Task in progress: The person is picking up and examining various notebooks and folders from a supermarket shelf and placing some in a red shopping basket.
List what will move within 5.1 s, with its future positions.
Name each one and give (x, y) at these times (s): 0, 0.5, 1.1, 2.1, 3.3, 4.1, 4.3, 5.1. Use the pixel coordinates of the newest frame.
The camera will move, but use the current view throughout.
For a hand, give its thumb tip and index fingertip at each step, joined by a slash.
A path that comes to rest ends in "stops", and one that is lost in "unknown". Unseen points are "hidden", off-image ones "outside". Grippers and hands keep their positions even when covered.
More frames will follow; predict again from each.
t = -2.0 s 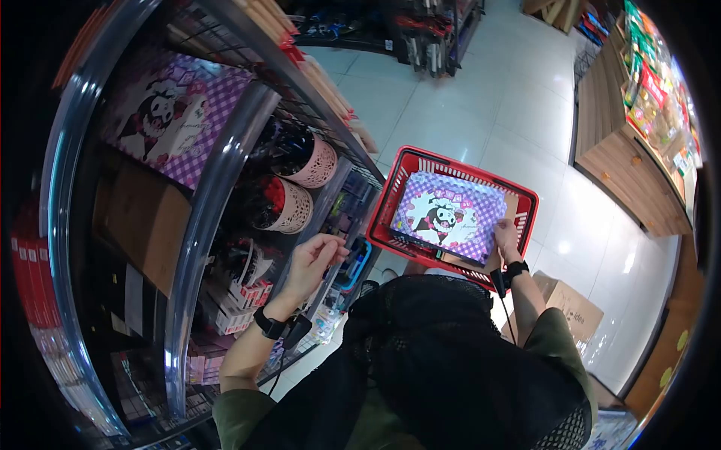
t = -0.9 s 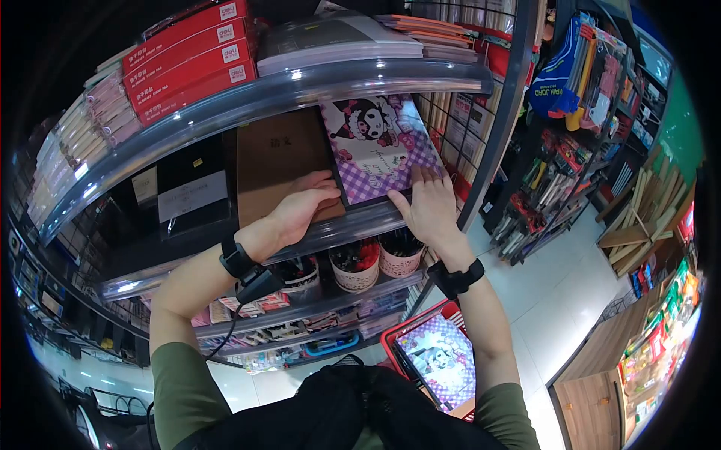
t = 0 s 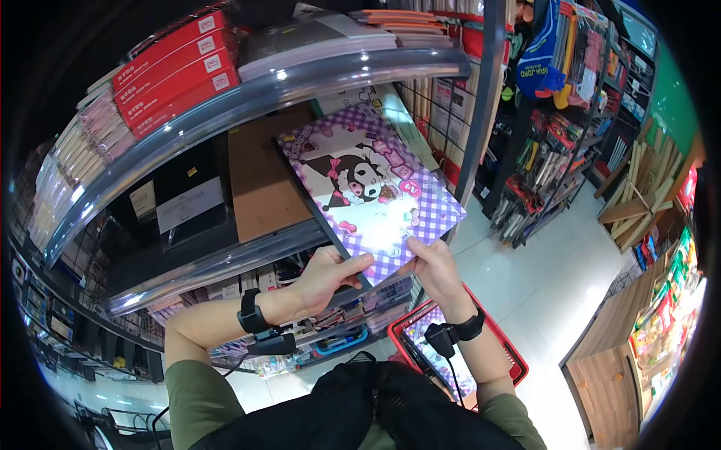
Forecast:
purple checkered Kuromi notebook: (367, 189) (433, 277) (459, 346) (448, 349) stops
green Pochacco drawing book: (389, 110) (389, 110) (389, 110) (389, 110) (350, 141) (347, 142) (348, 142) (338, 145)
left hand: (368, 253)/(375, 253) (372, 261)/(375, 264) (403, 301)/(405, 312) (381, 292)/(388, 288) (322, 176)/(330, 173) (317, 174)/(326, 169) (318, 177)/(325, 172) (297, 170)/(299, 157)
right hand: (412, 234)/(401, 232) (460, 332)/(456, 336) (479, 374)/(477, 378) (473, 331)/(475, 326) (384, 175)/(397, 156) (387, 155)/(406, 136) (381, 157)/(393, 142) (384, 154)/(385, 139)

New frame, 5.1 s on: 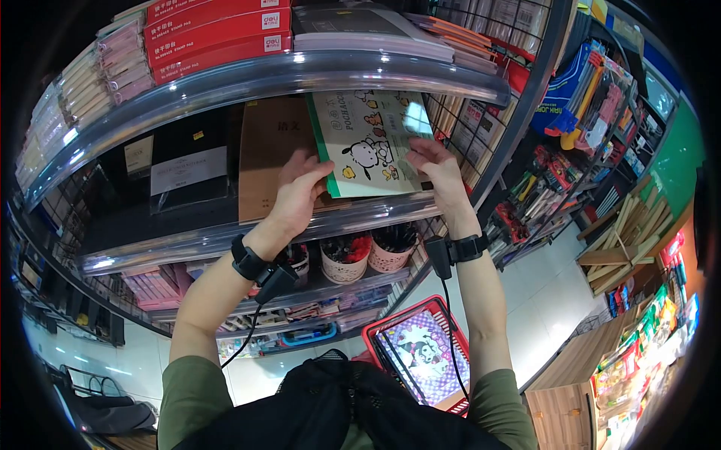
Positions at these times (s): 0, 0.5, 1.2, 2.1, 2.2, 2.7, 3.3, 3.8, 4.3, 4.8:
green Pochacco drawing book: (370, 141) (376, 157) (450, 276) (452, 351) (465, 341) (465, 341) (465, 341) hidden hidden hidden
green Pochacco drawing book: hidden (315, 168) (388, 324) (395, 337) (410, 339) (416, 362) (413, 353) (417, 346) stops
left hand: (322, 158)/(324, 144) (338, 185)/(346, 170) (408, 303)/(409, 296) (387, 336)/(385, 336) (401, 341)/(400, 342) (410, 359)/(408, 362) (372, 321)/(376, 321) (368, 311)/(373, 305) (370, 219)/(378, 199) (362, 201)/(354, 170)
right hand: (409, 160)/(411, 145) (419, 167)/(423, 151) (455, 306)/(450, 294) (457, 362)/(460, 360) (463, 357)/(466, 356) (444, 380)/(446, 379) (424, 365)/(424, 366) (406, 369)/(416, 356) (430, 237)/(440, 214) (418, 178)/(436, 160)

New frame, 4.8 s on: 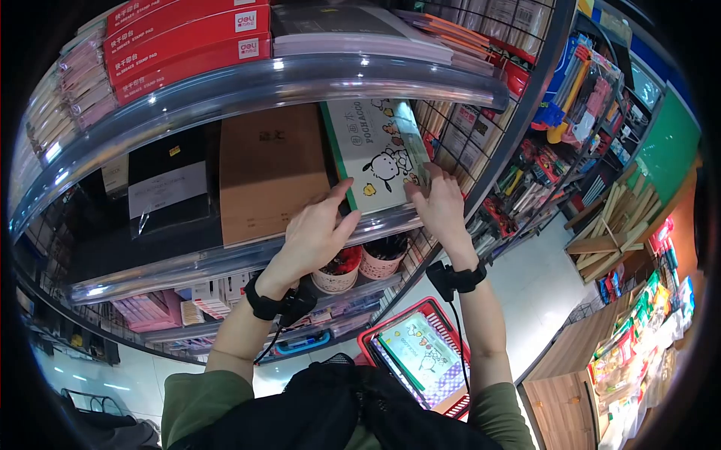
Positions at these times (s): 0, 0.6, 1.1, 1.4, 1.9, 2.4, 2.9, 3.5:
green Pochacco drawing book: (375, 148) (321, 161) (325, 179) (380, 222) (413, 320) (420, 327) (426, 344) (432, 351)
green Pochacco drawing book: hidden hidden hidden hidden hidden hidden (395, 328) (410, 329)
left hand: (355, 216)/(345, 182) (301, 178)/(314, 174) (341, 241)/(338, 222) (389, 302)/(388, 279) (407, 373)/(416, 356) (407, 368)/(411, 354) (387, 355)/(385, 344) (400, 356)/(400, 344)
right hand: (411, 187)/(429, 166) (382, 189)/(392, 167) (416, 237)/(399, 230) (437, 290)/(429, 279) (441, 357)/(435, 355) (438, 365)/(432, 368) (441, 371)/(437, 371) (446, 363)/(439, 365)

